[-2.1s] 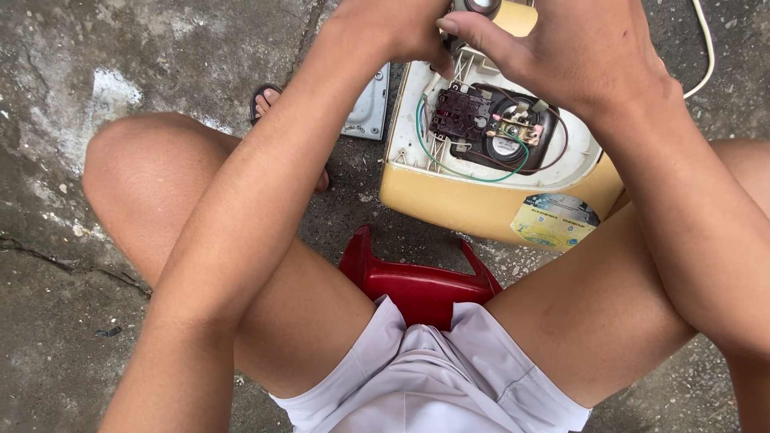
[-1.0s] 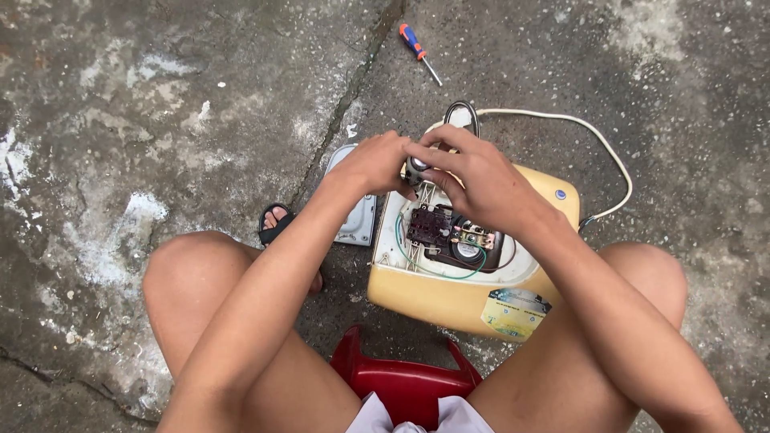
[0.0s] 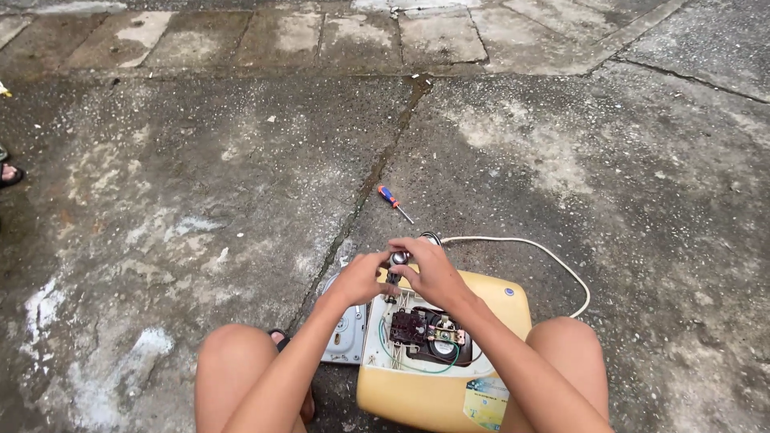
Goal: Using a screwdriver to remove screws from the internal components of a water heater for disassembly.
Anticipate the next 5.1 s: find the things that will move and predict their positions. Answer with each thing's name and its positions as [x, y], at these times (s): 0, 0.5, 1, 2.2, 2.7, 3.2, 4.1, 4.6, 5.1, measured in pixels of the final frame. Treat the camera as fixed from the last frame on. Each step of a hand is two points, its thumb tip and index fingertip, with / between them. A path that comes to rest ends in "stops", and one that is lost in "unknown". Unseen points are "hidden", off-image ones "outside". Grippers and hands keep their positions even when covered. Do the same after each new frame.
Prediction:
left hand: [402, 293]/[399, 264] [395, 280]/[391, 271] [405, 289]/[396, 269] [393, 278]/[383, 261] [400, 272]/[388, 257] [392, 274]/[382, 258] [389, 295]/[381, 268] [396, 296]/[383, 282] [393, 296]/[382, 284]
right hand: [394, 270]/[389, 245] [385, 272]/[383, 251] [395, 269]/[404, 257] [436, 168]/[450, 116] unknown

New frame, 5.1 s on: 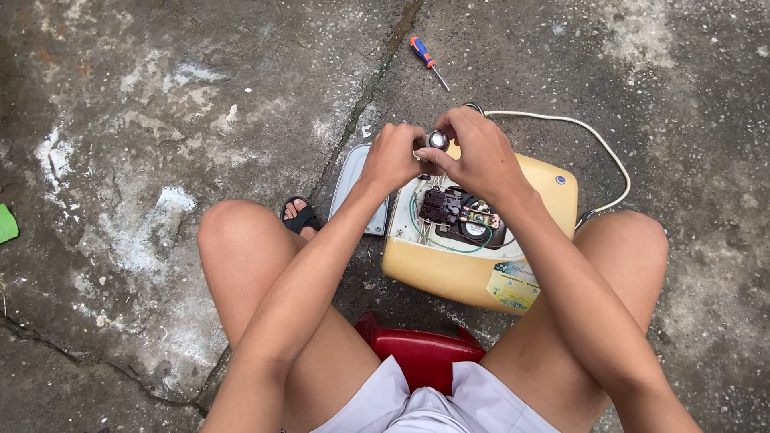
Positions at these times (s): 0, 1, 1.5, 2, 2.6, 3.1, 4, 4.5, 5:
gray and black screwdriver handle with chrome cap: [436, 142] [424, 141] [491, 124] [518, 140] [422, 132] [460, 144] [467, 128] [473, 137] [541, 206]
long metal screwdriver shaft: hidden hidden [437, 175] [330, 167] [336, 160] [340, 157] [369, 100] [444, 101] [536, 158]
left hand: [437, 172]/[425, 157] [382, 161]/[383, 155] [371, 203]/[371, 202] [322, 177]/[330, 184] [326, 157]/[325, 174] [330, 155]/[330, 160] [366, 92]/[371, 97] [431, 93]/[447, 97] [351, 167]/[359, 188]
right hand: [422, 155]/[434, 128] [411, 155]/[415, 132] [487, 118]/[505, 102] [525, 127]/[535, 118] [401, 145]/[416, 128] [442, 152]/[448, 131] [442, 133]/[458, 111] [448, 132]/[454, 134] [517, 185]/[525, 186]

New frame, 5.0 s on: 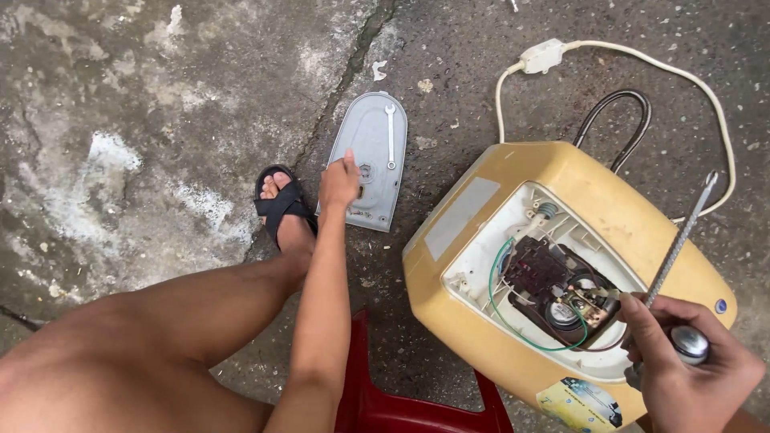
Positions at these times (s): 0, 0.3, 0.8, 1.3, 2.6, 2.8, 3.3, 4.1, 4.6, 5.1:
gray and black screwdriver handle with chrome cap: [669, 356] [637, 363] [659, 393] outside outside outside outside outside outside outside
long metal screwdriver shaft: [677, 247] [639, 264] [704, 302] outside outside [759, 421] [768, 416] [724, 393] [713, 386] [731, 392]
left hand: [351, 148]/[361, 175] [331, 169]/[339, 195] [415, 144]/[416, 181] [606, 292]/[556, 325] unknown
right hand: [628, 293]/[643, 298] [601, 306]/[613, 317] [650, 329]/[657, 343] [740, 422]/outside outside outside outside outside outside outside

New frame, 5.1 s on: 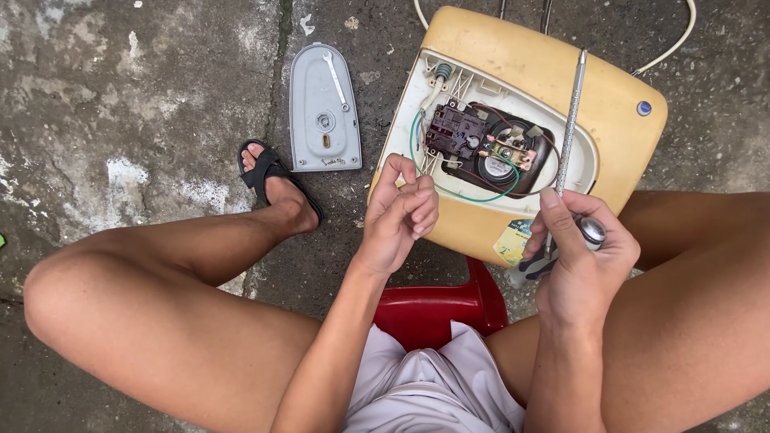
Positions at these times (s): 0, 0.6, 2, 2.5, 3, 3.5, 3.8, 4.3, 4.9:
gray and black screwdriver handle with chrome cap: [556, 253] [528, 226] [472, 199] [473, 207] [472, 215] [470, 217] [469, 220] [464, 223] [463, 221]
long metal screwdriver shaft: [569, 135] [536, 123] [477, 126] [473, 125] [466, 134] [463, 134] [463, 135] [457, 136] [454, 134]
small dark screw: hidden hidden [353, 123] [301, 133] [310, 153] [304, 154] [303, 151] [312, 153] [320, 156]
left hand: [427, 193]/[410, 188] [333, 116]/[333, 127] [374, 128]/[376, 125] [280, 137]/[278, 144] [307, 157]/[308, 160] [303, 157]/[303, 156] [306, 154]/[301, 152] [317, 154]/[311, 151] [318, 160]/[314, 152]
right hand: [547, 193]/[555, 207] [522, 174]/[528, 182] [468, 166]/[472, 169] [468, 169]/[472, 172] [462, 176]/[466, 178] [461, 177]/[465, 179] [461, 179]/[463, 180] [456, 181]/[460, 182] [454, 180]/[459, 182]

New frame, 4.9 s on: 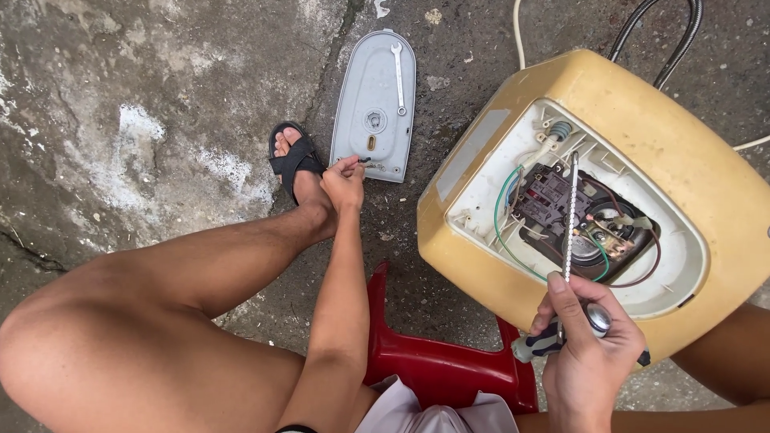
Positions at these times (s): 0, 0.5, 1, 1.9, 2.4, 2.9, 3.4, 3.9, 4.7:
gray and black screwdriver handle with chrome cap: [557, 337] [557, 337] [563, 351] [556, 353] [560, 355] [571, 364] [645, 375] [632, 388] [598, 432]
long metal screwdriver shaft: [569, 225] [544, 234] [548, 250] [544, 243] [549, 245] [561, 251] [748, 306] [759, 359] [649, 357]
left hand: [361, 165]/[357, 155] [351, 163]/[354, 145] [350, 166]/[347, 155] [363, 173]/[353, 157] [364, 171]/[357, 158] [351, 160]/[348, 162] [493, 160]/[486, 143] [475, 259]/[472, 234] [488, 326]/[466, 291]
right hand: [556, 280]/[561, 284] [540, 277]/[541, 285] [543, 291]/[542, 303] [541, 288]/[542, 293] [546, 289]/[547, 295] [557, 299]/[556, 309] [704, 331]/[689, 341] [726, 368]/[701, 369] [637, 394]/[620, 384]

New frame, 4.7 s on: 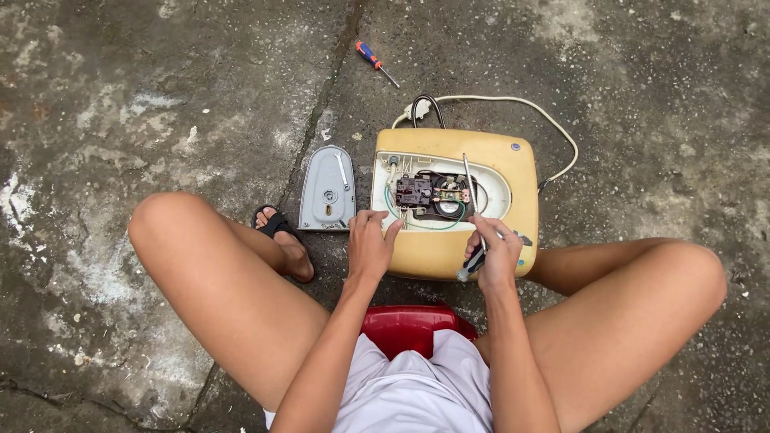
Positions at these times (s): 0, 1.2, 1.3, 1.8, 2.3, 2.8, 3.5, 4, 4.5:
gray and black screwdriver handle with chrome cap: [476, 257] [478, 162] [477, 162] [465, 159] [462, 162] [466, 159] [469, 156] [464, 155] [462, 150]
long metal screwdriver shaft: [470, 192] [353, 150] [351, 145] [364, 130] [377, 135] [379, 133] [376, 131] [375, 128] [374, 123]
left hand: [403, 220]/[390, 215] [335, 109]/[338, 107] [324, 103]/[326, 101] [309, 100]/[322, 104] [321, 107]/[337, 107] [322, 104]/[337, 104] [316, 105]/[330, 106] [317, 99]/[331, 105] [317, 94]/[329, 108]
right hand: [476, 216]/[472, 221] [463, 159]/[484, 153] [471, 153]/[490, 150] [471, 165]/[487, 162] [468, 170]/[487, 166] [471, 166]/[490, 164] [477, 162]/[493, 160] [473, 162]/[490, 158] [468, 156]/[487, 153]

